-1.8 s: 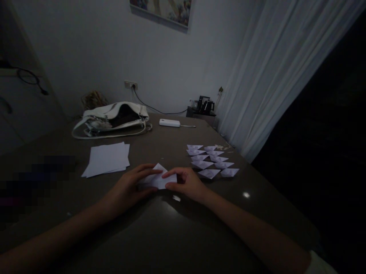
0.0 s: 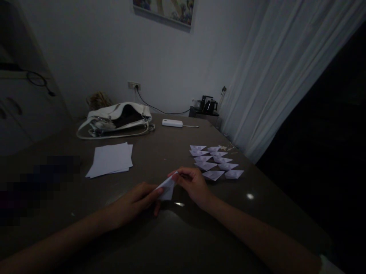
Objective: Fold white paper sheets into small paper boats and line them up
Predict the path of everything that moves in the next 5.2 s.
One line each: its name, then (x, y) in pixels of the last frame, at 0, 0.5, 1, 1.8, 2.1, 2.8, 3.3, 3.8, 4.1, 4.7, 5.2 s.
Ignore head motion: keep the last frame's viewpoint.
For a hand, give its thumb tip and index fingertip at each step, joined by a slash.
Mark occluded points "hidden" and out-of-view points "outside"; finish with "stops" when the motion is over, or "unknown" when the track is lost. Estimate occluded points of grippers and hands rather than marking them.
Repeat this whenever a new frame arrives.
folded white paper: (166, 189) (160, 205) (161, 211) (174, 185) (174, 184) (162, 199) (164, 197) (170, 187) (170, 184) (166, 199) (166, 189)
left hand: (164, 189)/(159, 213) (167, 193)/(160, 209) (168, 193)/(162, 209) (167, 190)/(164, 210) (164, 188)/(162, 207) (165, 195)/(163, 210) (164, 195)/(155, 214) (163, 189)/(164, 204) (161, 185)/(162, 203) (159, 179)/(168, 180) (165, 197)/(170, 184)
right hand: (171, 176)/(167, 177) (165, 184)/(162, 188) (164, 187)/(160, 194) (180, 165)/(175, 171) (183, 163)/(179, 168) (166, 186)/(163, 186) (191, 156)/(187, 162) (175, 172)/(175, 182) (179, 167)/(176, 182) (177, 175)/(172, 183) (170, 188)/(169, 175)

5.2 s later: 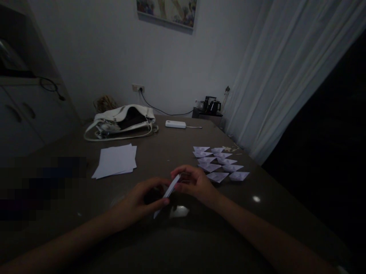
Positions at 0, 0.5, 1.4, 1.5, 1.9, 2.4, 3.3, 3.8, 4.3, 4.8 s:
folded white paper: (169, 191) (168, 182) (170, 181) (171, 180) (173, 186) (175, 195) (169, 184) (166, 183) stops
left hand: (168, 199)/(173, 185) (166, 192)/(168, 177) (166, 189)/(169, 175) (165, 188)/(169, 175) (164, 191)/(171, 178) (166, 200)/(171, 185) (168, 193)/(167, 191) (170, 190)/(169, 193) (165, 189)/(167, 178) (164, 186)/(163, 186)
right hand: (173, 190)/(173, 177) (167, 193)/(166, 191) (171, 189)/(170, 186) (172, 185)/(169, 182) (173, 180)/(172, 179) (172, 197)/(171, 182) (168, 186)/(169, 176) (169, 183)/(169, 183) (168, 187)/(168, 190) (166, 190)/(165, 179)

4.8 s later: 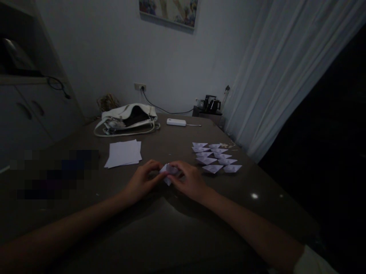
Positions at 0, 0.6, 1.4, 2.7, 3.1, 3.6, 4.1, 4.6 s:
folded white paper: (168, 173) (166, 181) (166, 179) (166, 174) (168, 172) (167, 172) (168, 178) (169, 178)
left hand: (167, 172)/(166, 174) (167, 173)/(166, 177) (166, 176)/(167, 175) (166, 169)/(165, 160) (170, 172)/(170, 164) (170, 173)/(165, 167) stops
right hand: (169, 176)/(168, 167) (170, 178)/(163, 171) (167, 179)/(167, 170) (169, 173)/(170, 171) (171, 171)/(178, 168) (170, 171)/(169, 170) (170, 172)/(165, 165) (168, 179)/(167, 165)

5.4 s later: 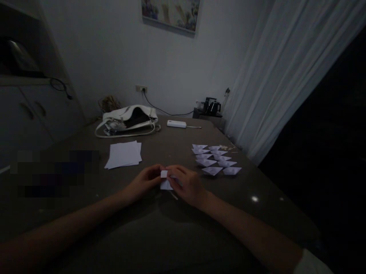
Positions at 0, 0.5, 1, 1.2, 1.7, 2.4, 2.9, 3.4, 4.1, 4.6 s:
left hand: (168, 178)/(167, 175) (167, 179)/(169, 172) (166, 177)/(170, 172) (166, 175)/(170, 172) (164, 170)/(170, 169) (168, 174)/(169, 178) (165, 172)/(166, 172) (165, 177)/(166, 177) (170, 176)/(168, 176) (167, 171)/(168, 169)
right hand: (170, 179)/(165, 177) (169, 179)/(165, 178) (168, 180)/(166, 180) (167, 182)/(168, 174) (168, 175)/(169, 171) (168, 179)/(168, 174) (167, 180)/(166, 170) (163, 186)/(161, 170) (165, 185)/(164, 165) (170, 173)/(171, 177)

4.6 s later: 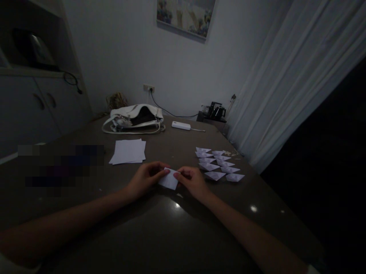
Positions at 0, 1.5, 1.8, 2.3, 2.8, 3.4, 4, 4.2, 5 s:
folded white paper: (169, 179) (171, 183) (169, 183) (172, 183) (170, 188) (172, 179) (173, 175) (172, 173) (171, 180)
left hand: (170, 171)/(171, 170) (171, 174)/(167, 181) (171, 174)/(167, 179) (171, 174)/(168, 179) (172, 176)/(169, 182) (170, 176)/(167, 178) (168, 175)/(163, 178) (168, 172)/(166, 174) (171, 175)/(166, 184)
right hand: (173, 174)/(174, 177) (178, 168)/(180, 178) (177, 172)/(178, 176) (177, 172)/(178, 176) (173, 178)/(180, 186) (176, 172)/(176, 174) (172, 179)/(172, 173) (172, 177)/(178, 181) (168, 189)/(170, 189)

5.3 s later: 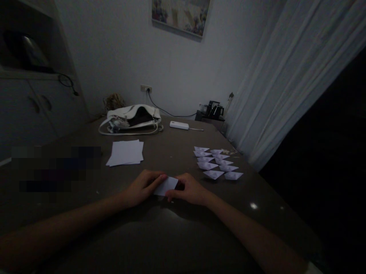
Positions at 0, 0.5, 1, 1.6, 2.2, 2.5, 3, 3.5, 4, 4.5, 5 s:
folded white paper: (166, 186) (167, 186) (166, 191) (165, 193) (163, 191) (169, 179) (172, 183) (175, 174) (174, 182) (175, 194) (175, 194)
left hand: (168, 177)/(164, 190) (169, 177)/(165, 191) (171, 182)/(164, 195) (169, 178)/(161, 193) (168, 176)/(158, 191) (169, 173)/(168, 183) (170, 180)/(164, 189) (171, 180)/(169, 173) (167, 185)/(166, 185) (168, 196)/(168, 195) (170, 196)/(168, 197)
right hand: (164, 196)/(168, 197) (169, 181)/(175, 189) (168, 185)/(175, 193) (168, 184)/(176, 194) (169, 182)/(176, 194) (175, 173)/(179, 186) (173, 177)/(172, 174) (178, 174)/(177, 164) (174, 180)/(179, 176) (176, 192)/(180, 192) (181, 202)/(179, 196)

